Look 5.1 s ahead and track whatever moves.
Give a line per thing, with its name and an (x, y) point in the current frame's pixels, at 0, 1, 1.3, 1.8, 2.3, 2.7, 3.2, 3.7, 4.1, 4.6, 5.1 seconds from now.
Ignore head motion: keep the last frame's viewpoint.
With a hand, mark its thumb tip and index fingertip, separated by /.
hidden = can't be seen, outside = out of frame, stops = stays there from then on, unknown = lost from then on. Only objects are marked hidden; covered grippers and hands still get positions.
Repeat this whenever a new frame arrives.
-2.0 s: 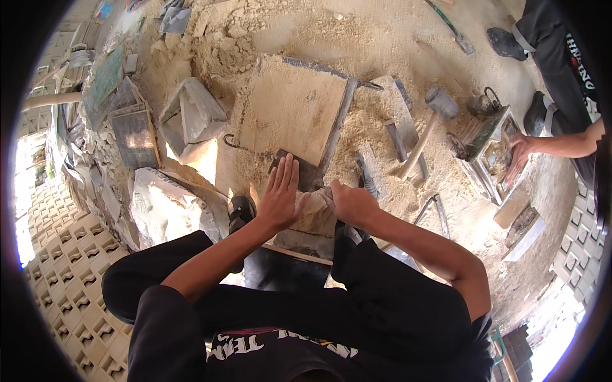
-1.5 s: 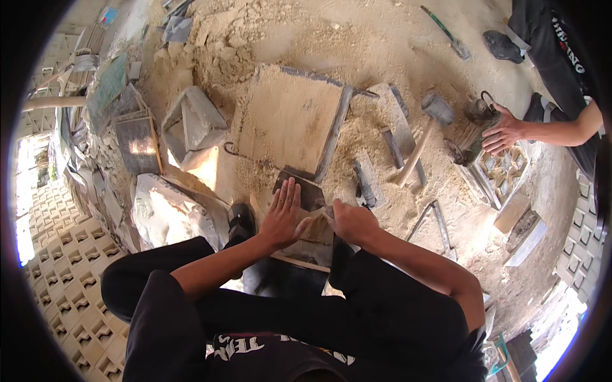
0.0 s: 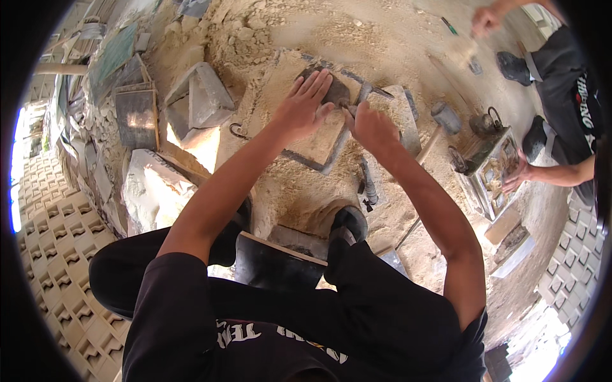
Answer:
metal trowel with rectangular blade: (335, 92) (305, 107) (286, 127) (295, 118) (308, 122) (335, 107) (344, 124) (339, 109) (346, 80) (350, 47) (284, 144)
left hand: (331, 113)/(326, 80) (265, 102)/(244, 74) (307, 144)/(293, 115) (317, 139)/(306, 109) (328, 138)/(320, 108) (347, 130)/(340, 99) (349, 142)/(351, 115) (342, 129)/(344, 103) (340, 97)/(345, 71) (334, 58)/(331, 40) (297, 168)/(286, 138)
right hand: (346, 113)/(363, 116) (333, 135)/(346, 131) (322, 136)/(335, 132) (328, 134)/(345, 132) (339, 142)/(354, 141) (355, 132)/(371, 138) (362, 150)/(375, 150) (354, 133)/(373, 136) (357, 101)/(370, 107) (361, 66)/(383, 73) (318, 153)/(326, 144)

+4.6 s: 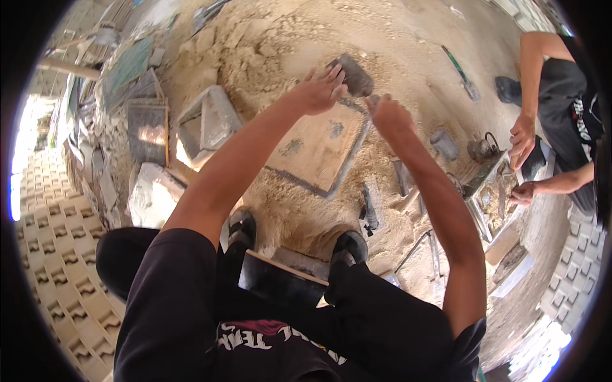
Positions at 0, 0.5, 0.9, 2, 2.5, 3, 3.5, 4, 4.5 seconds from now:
metal trowel with rectangular blade: (357, 80) (292, 170) (318, 79) (357, 79) (389, 132) (385, 125) (381, 178) (377, 193) (371, 191)
square metal mold filled with sand: (314, 141) (314, 141) (314, 141) (322, 136) (323, 134) (322, 136) (322, 134) (330, 135) (318, 135)
left hand: (341, 90)/(339, 72) (303, 194)/(294, 164) (305, 113)/(299, 85) (284, 102)/(289, 116) (283, 107)/(286, 112) (281, 103)/(289, 112) (274, 111)/(276, 125) (289, 113)/(287, 122) (275, 113)/(278, 123)
right hand: (367, 99)/(386, 105) (323, 179)/(331, 171) (337, 102)/(352, 106) (358, 107)/(376, 117) (357, 143)/(362, 154) (358, 135)/(365, 150) (353, 190)/(360, 196) (344, 193)/(350, 195) (340, 192)/(344, 188)

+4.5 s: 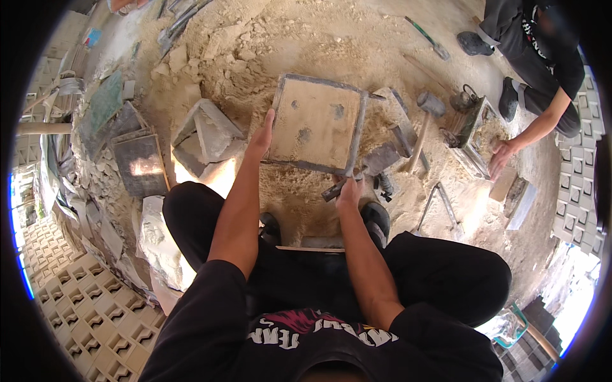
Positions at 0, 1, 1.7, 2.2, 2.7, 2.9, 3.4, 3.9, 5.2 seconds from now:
metal trowel with rectangular blade: (377, 161) (389, 148) (384, 111) (373, 114) (298, 156) (319, 169) (376, 117) (329, 133) (345, 102)
square metal mold filled with sand: (316, 123) (318, 106) (323, 93) stops
left hand: (270, 112)/(270, 122) (271, 110)/(280, 116) (279, 88)/(286, 100) (369, 116)/(365, 92) (303, 166)/(294, 142) (329, 160)/(314, 134) (368, 124)/(365, 101) (321, 146)/(317, 117) (272, 42)/(258, 40)
right hand: (349, 170)/(352, 166) (370, 140)/(367, 137) (384, 126)/(382, 135) (368, 129)/(374, 137) (305, 181)/(310, 181) (321, 189)/(328, 186) (374, 133)/(380, 145) (330, 155)/(335, 165) (341, 117)/(348, 131)

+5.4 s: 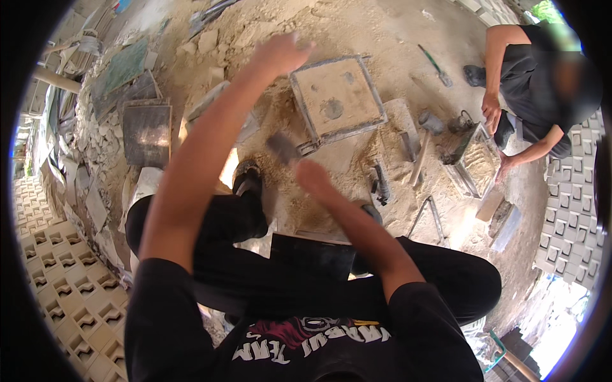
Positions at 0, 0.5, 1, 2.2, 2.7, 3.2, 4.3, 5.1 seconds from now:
metal trowel with rectangular blade: (285, 151) (343, 129) (312, 58) (325, 51) (362, 59) (357, 86) (311, 45) (329, 67)
left hand: (309, 46)/(292, 39) (328, 124)/(289, 101) (303, 53)/(261, 38) (272, 93)/(280, 101) (298, 85)/(285, 82) (296, 84)/(284, 81) (305, 88)/(285, 85) (294, 91)/(286, 84)
right hand: (295, 163)/(303, 166) (356, 137)/(368, 128) (324, 62)/(338, 62) (339, 57)/(350, 66) (373, 66)/(378, 77) (371, 87)/(381, 92) (310, 45)/(322, 47) (340, 75)/(339, 67)

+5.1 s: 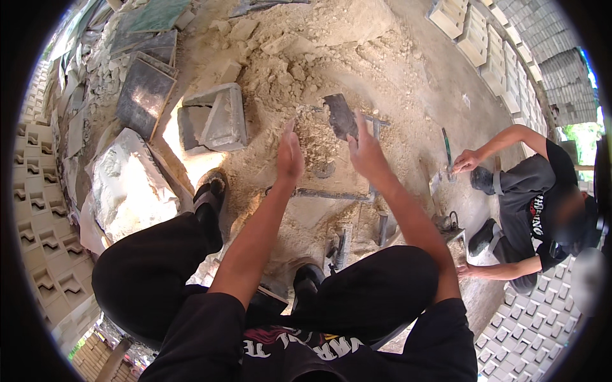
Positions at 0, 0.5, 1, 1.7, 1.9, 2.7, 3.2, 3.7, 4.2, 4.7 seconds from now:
metal trowel with rectangular blade: (342, 120) (313, 185) (328, 184) (341, 196) (316, 142) (328, 199) (335, 212) (347, 220) (350, 219) (352, 228)
left hand: (295, 129)/(291, 115) (300, 187)/(309, 164) (320, 188)/(323, 162) (337, 205)/(339, 177) (312, 161)/(315, 136) (313, 217)/(322, 190) (324, 222)/(332, 198) (335, 225)/(345, 201) (339, 218)/(350, 194) (341, 229)/(354, 208)
right hand: (349, 135)/(352, 124) (312, 205)/(313, 180) (328, 204)/(327, 183) (340, 221)/(340, 197) (312, 177)/(313, 158) (332, 227)/(331, 202) (339, 236)/(335, 212) (348, 237)/(350, 212) (349, 233)/(352, 208) (349, 251)/(354, 225)

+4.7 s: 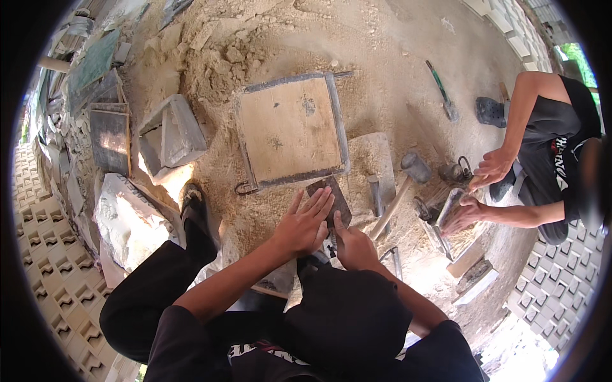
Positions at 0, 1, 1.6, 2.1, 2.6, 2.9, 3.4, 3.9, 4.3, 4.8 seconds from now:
metal trowel with rectangular blade: (335, 204) (317, 199) (289, 199) (289, 193) (302, 185) (280, 113) (275, 114) (278, 135) (305, 221) (281, 156)
left hand: (321, 208)/(331, 181) (306, 210)/(309, 183) (241, 137)/(242, 108) (279, 208)/(282, 180) (291, 195)/(293, 169) (279, 139)/(279, 109) (270, 144)/(270, 115) (273, 161)/(274, 130) (288, 237)/(292, 210) (267, 162)/(228, 127)
right hand: (338, 230)/(337, 199) (321, 225)/(315, 200) (306, 219)/(303, 196) (302, 217)/(294, 190) (306, 212)/(300, 185) (289, 158)/(285, 147) (278, 155)/(273, 139) (288, 177)/(280, 147) (316, 247)/(308, 219) (308, 164)/(300, 135)

